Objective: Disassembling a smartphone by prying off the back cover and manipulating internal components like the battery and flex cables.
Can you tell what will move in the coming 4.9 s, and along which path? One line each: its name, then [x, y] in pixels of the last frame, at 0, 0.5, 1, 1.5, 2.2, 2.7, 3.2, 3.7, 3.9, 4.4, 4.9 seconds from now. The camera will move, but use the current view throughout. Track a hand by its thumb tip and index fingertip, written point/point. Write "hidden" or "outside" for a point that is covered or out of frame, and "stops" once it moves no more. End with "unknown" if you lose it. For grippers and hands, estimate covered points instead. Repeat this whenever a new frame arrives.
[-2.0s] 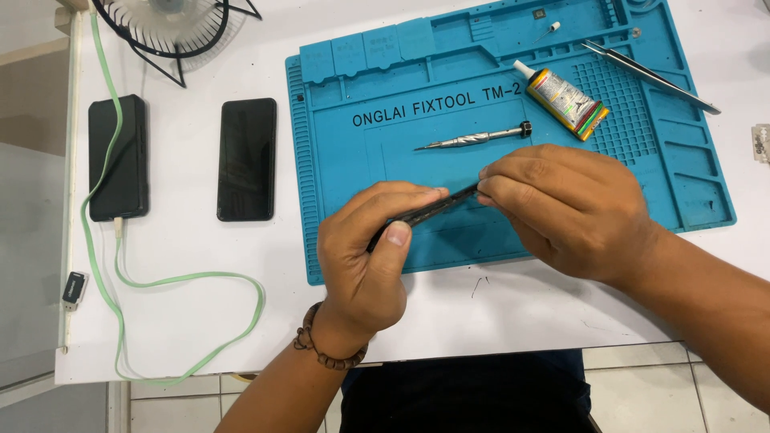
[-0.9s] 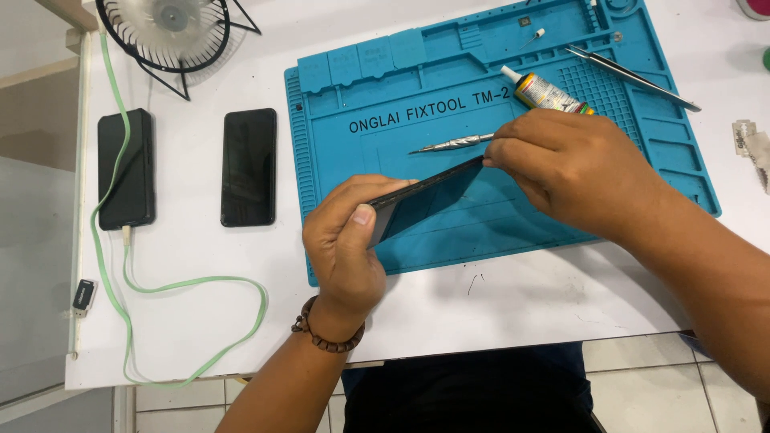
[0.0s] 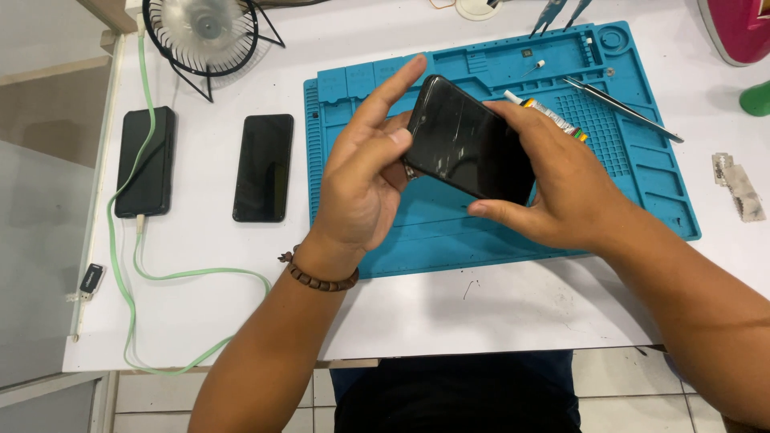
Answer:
smartphone body with white battery: [472, 142] [470, 145] [484, 132] [516, 106] [500, 120] [458, 200] [467, 210] [472, 214] [468, 211] stops
dark phone back cover with orange flex cable: [437, 179] [447, 182] [453, 171] [453, 175] [350, 78] [372, 83] [376, 85] [386, 98] stops
left hand: [405, 132]/[423, 62] [403, 148]/[422, 81] [414, 139]/[427, 109] [411, 129]/[427, 119] [304, 95]/[303, 76] [324, 97]/[330, 71] [370, 116]/[338, 70] [390, 127]/[347, 74] [394, 137]/[360, 81] [364, 132]/[369, 78] [387, 138]/[395, 82]
right hand: [471, 211]/[484, 107] [484, 201]/[472, 116] [503, 178]/[481, 125] [547, 133]/[487, 112] [548, 109]/[489, 114] [481, 183]/[453, 181] [482, 183]/[456, 183] [481, 188]/[460, 187] [470, 200]/[457, 179] [461, 233]/[453, 177] [486, 133]/[492, 126]

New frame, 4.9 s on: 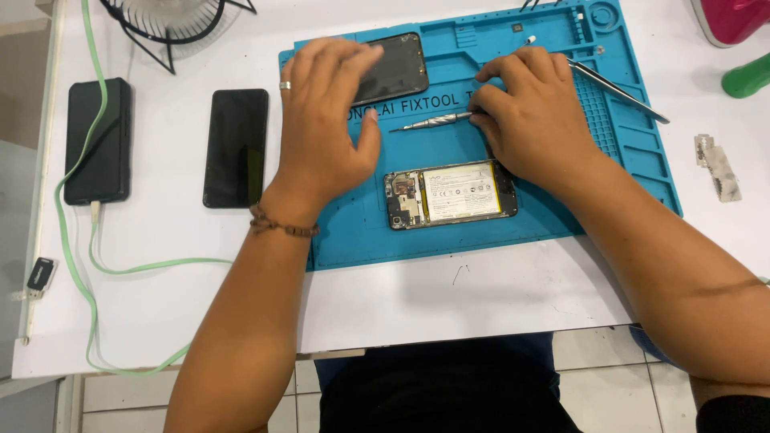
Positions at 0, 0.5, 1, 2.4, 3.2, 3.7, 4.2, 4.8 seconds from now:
smartphone body with white battery: [451, 194] [456, 193] [441, 192] [427, 179] [456, 190] [457, 191] [455, 188] [454, 181]
silver precision screwdriver: [443, 119] [552, 84] [532, 110] hidden [511, 114] stops
small gray pry pick: hidden [498, 145] [498, 145] [492, 150] [491, 159] [484, 160] [477, 159] [468, 162]
left hand: [371, 117]/[379, 53] [458, 227]/[469, 160] [447, 228]/[456, 165] [445, 191]/[443, 145] [461, 167]/[468, 141] [462, 173]/[473, 145] [462, 171]/[469, 149] [460, 171]/[450, 178]
right hand: [473, 113]/[479, 105] [570, 62]/[577, 61] [515, 113]/[532, 71] [495, 155]/[503, 134] [494, 149]/[509, 160] [495, 148]/[503, 161] [490, 146]/[497, 163] [483, 155]/[483, 170]

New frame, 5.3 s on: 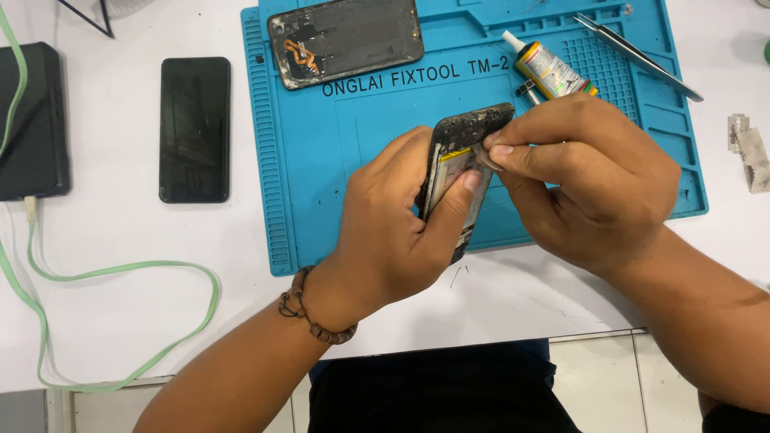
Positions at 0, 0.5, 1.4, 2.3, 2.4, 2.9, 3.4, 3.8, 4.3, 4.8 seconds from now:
smartphone body with white battery: [457, 180] [456, 181] [453, 144] [440, 178] [440, 180] [441, 188] [436, 190] [436, 191] [437, 194] [425, 212]
silver precision screwdriver: [533, 96] [533, 96] [533, 96] [555, 75] [575, 88] [542, 90] [518, 99] [518, 100] [507, 110] [513, 114]
small gray pry pick: [486, 156] [499, 153] hidden [501, 101] stops
left hand: [471, 173]/[471, 168] [469, 176]/[480, 152] [436, 137]/[428, 69] [446, 219]/[456, 129] [450, 217]/[457, 131] [454, 226]/[461, 156] [454, 227]/[461, 152] [452, 224]/[461, 155] [456, 222]/[465, 155] [356, 80]/outside
right hand: [507, 136]/[503, 162] [510, 133]/[519, 153] [579, 43]/outside [550, 97]/[553, 64] [567, 71]/[577, 8] [553, 76]/[577, 28] [523, 87]/[547, 42] [502, 91]/[548, 51] [484, 128]/[496, 82] [470, 124]/[522, 77]

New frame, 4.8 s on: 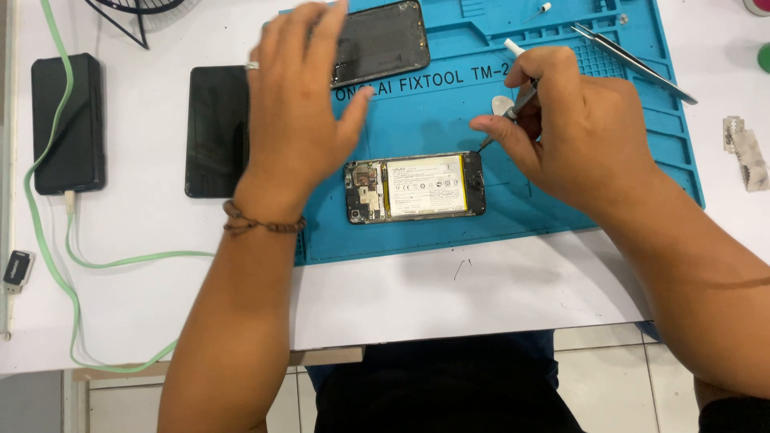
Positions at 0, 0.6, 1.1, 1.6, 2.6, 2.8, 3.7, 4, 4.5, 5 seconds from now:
dark phone back cover with orange flex cable: [371, 45] [414, 86] [419, 113] [418, 116] [442, 121] stops
silver precision screwdriver: [511, 112] [521, 106] [526, 104] [523, 108] [525, 108] [526, 110] [544, 97] [522, 108] [509, 109] [501, 119]
left hand: [369, 84]/[342, 4] [391, 126]/[379, 50] [395, 145]/[397, 69] [396, 148]/[398, 74] [437, 148]/[442, 111] [463, 158]/[470, 135] [450, 125]/[445, 133] [436, 117]/[437, 113] [404, 109]/[408, 115] [451, 155]/[450, 143]
right hand: [473, 125]/[522, 80] [486, 115]/[522, 77] [483, 120]/[526, 71] [481, 123]/[533, 69] [492, 123]/[526, 67] [503, 135]/[516, 71] [519, 106]/[558, 49] [498, 124]/[521, 64] [465, 123]/[506, 80] [501, 137]/[492, 98]

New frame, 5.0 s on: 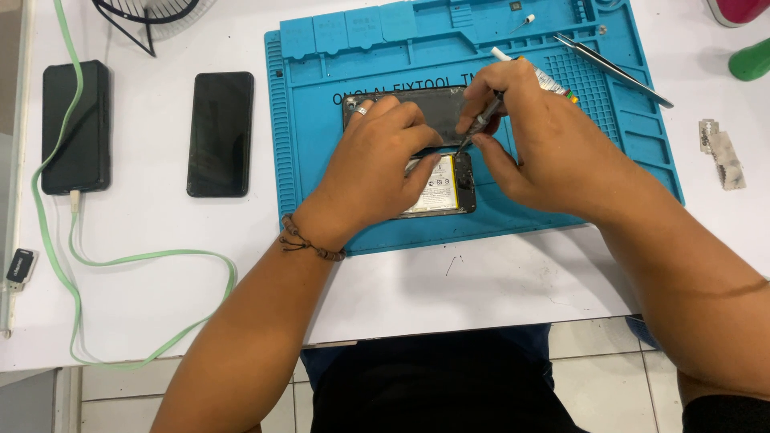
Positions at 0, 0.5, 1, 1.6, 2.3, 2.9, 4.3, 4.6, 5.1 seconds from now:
silver precision screwdriver: [482, 119] [491, 107] [489, 107] [491, 109] [496, 102] [496, 109] [492, 124] stops
left hand: [440, 157]/[439, 146] [450, 187]/[438, 171] [422, 172]/[426, 175] [424, 173]/[432, 173] [429, 172]/[442, 167] [443, 165]/[444, 153] [455, 191]/[449, 163] [465, 207]/[458, 174] [464, 208]/[459, 175]
right hand: [486, 139]/[475, 102] [479, 130]/[485, 86] [474, 129]/[485, 83] [483, 137]/[487, 90] [467, 123]/[493, 84] [480, 131]/[491, 83] [463, 141]/[488, 107] [491, 153]/[484, 121] [496, 153]/[482, 125]

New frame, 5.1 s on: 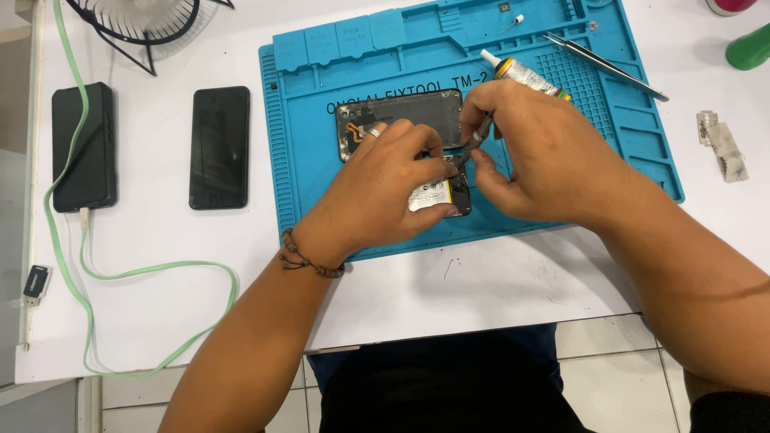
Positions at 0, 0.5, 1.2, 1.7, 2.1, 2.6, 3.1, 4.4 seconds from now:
smartphone body with white battery: [426, 192] [426, 193] [424, 191] [422, 188] [423, 185] [432, 196] [408, 191] [424, 194]
silver precision screwdriver: [480, 132] [482, 131] [487, 126] [488, 123] [491, 123] [504, 113] [486, 125] [486, 120]
left hand: [457, 212]/[451, 179] [457, 212]/[451, 180] [453, 210]/[441, 173] [447, 203]/[442, 169] [448, 196]/[437, 164] [451, 158]/[442, 162] [399, 124]/[405, 115] [446, 208]/[434, 187]
right hand: [485, 156]/[470, 129] [484, 155]/[473, 127] [450, 153]/[484, 110] [462, 139]/[488, 104] [466, 142]/[485, 108] [493, 125]/[518, 85] [477, 147]/[486, 104] [454, 141]/[481, 105]

